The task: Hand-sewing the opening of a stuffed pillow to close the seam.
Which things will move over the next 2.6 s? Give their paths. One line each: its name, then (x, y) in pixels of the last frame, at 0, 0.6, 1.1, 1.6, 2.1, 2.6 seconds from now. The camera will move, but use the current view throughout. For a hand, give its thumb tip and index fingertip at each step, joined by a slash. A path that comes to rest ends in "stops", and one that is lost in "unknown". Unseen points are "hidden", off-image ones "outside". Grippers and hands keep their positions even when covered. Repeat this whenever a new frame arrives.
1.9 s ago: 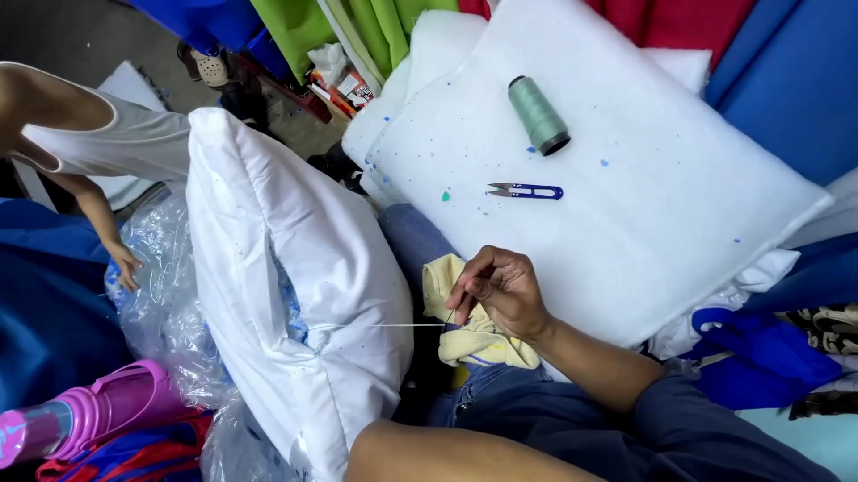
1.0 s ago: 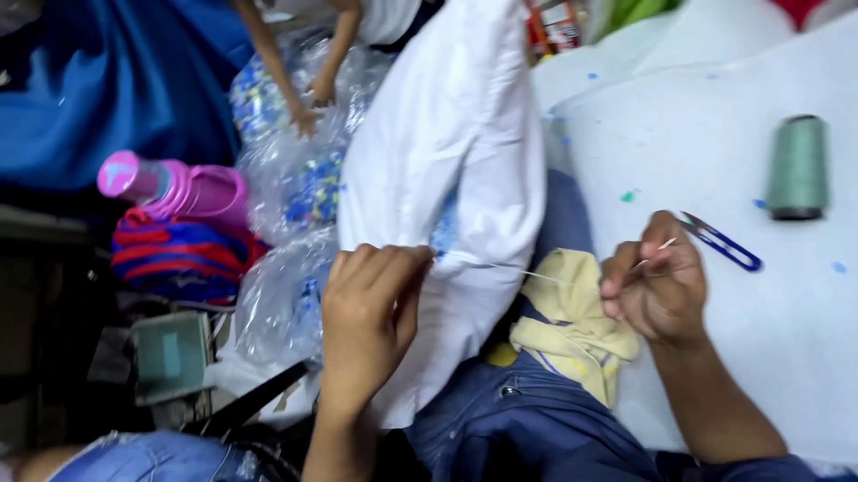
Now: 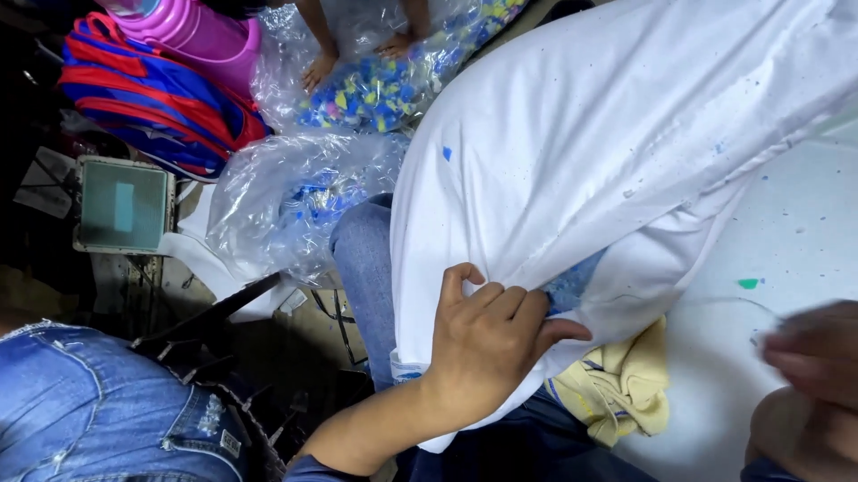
left hand: (588, 324)/(542, 322) (576, 313)/(547, 306) (561, 310)/(550, 315) (528, 301)/(534, 291) (524, 286)/(520, 279) (534, 300)/(527, 293)
right hand: (755, 371)/(763, 418) (633, 327)/(624, 304) (627, 334)/(622, 305) (600, 312)/(587, 290) (621, 319)/(595, 292) (610, 317)/(588, 284)

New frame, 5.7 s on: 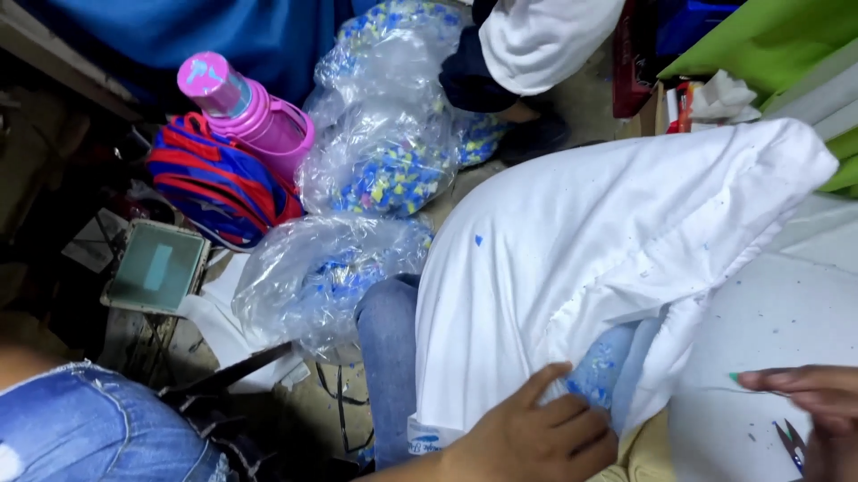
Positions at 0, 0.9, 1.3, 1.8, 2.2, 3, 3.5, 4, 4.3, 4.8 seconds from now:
white stuffed pillow: (583, 274) (590, 274) (597, 260) (587, 268) (577, 291) (571, 291) (582, 238) (587, 215) (583, 219) (584, 223)
sewing needle with white thread: (771, 391) (729, 399) (738, 380) (703, 343) hidden hidden (588, 193) (577, 204) (567, 208) (566, 213)
left hand: (596, 451)/(603, 439) (579, 399)/(566, 396) (534, 384)/(561, 381) (545, 374)/(544, 367) (514, 389)/(503, 393) (559, 342)/(549, 338) (579, 270)/(566, 269) (571, 292)/(566, 284) (569, 292)/(564, 278) (569, 296)/(561, 286)
right hand: (802, 404)/(795, 387) (741, 421)/(745, 412) (758, 405)/(746, 382) (720, 359)/(713, 344) (623, 375)/(625, 371) (601, 302)/(602, 294) (600, 199)/(599, 186) (586, 226)/(580, 214) (578, 227)/(574, 216) (578, 232)/(573, 221)

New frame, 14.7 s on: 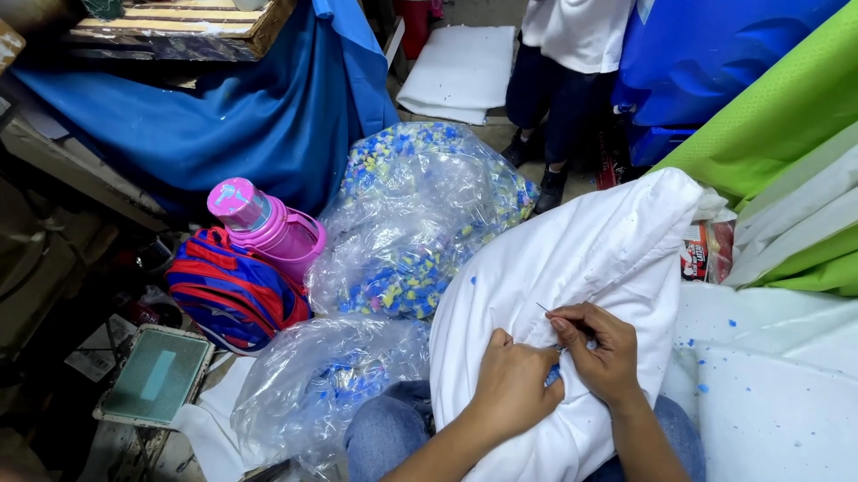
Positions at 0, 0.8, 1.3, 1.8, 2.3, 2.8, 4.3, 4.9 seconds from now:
white stuffed pillow: (556, 321) (554, 323) (555, 322) (556, 321) (557, 321) (555, 321) (555, 360) (570, 372)
sewing needle with white thread: (544, 308) (541, 310) (541, 309) (542, 309) (542, 309) (544, 315) outside hidden
left hand: (554, 380)/(549, 371) (552, 381)/(547, 375) (553, 381)/(547, 372) (553, 379)/(547, 371) (554, 380)/(546, 370) (552, 382)/(546, 373) outside/(569, 451) outside/(579, 476)
right hand: (554, 324)/(550, 315) (551, 325)/(548, 315) (552, 324)/(549, 316) (553, 326)/(549, 315) (554, 324)/(549, 315) (553, 328)/(549, 319) outside (731, 339)/(729, 283)

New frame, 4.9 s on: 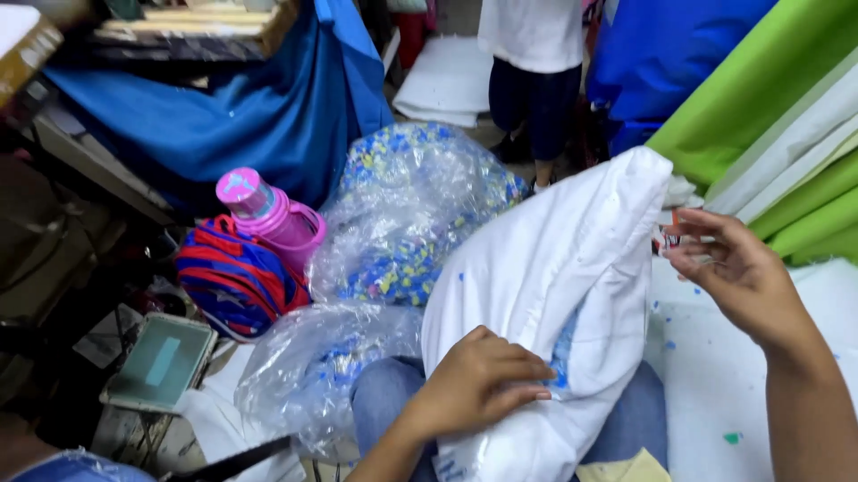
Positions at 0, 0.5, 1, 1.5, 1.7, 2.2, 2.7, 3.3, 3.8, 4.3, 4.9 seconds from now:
white stuffed pillow: (547, 319) (546, 283) stops
folded green banknote: hidden hidden hidden hidden hidden outside (495, 111) (440, 205) (420, 177) (425, 150) (478, 157)
left hand: (546, 398)/(548, 382) (472, 210)/(481, 219) (635, 372)/(684, 296) (418, 193)/(407, 171) (402, 177)/(399, 197) (393, 173)/(396, 188) (404, 177)/(407, 178) (439, 211)/(435, 193) (402, 171)/(401, 164) (409, 144)/(410, 140) (452, 151)/(452, 142)
right hand: (680, 264)/(679, 217) outside/(672, 17) (528, 45)/outside (521, 31)/outside (512, 15)/outside outside (495, 118)/(507, 83) (454, 228)/(435, 173) unknown

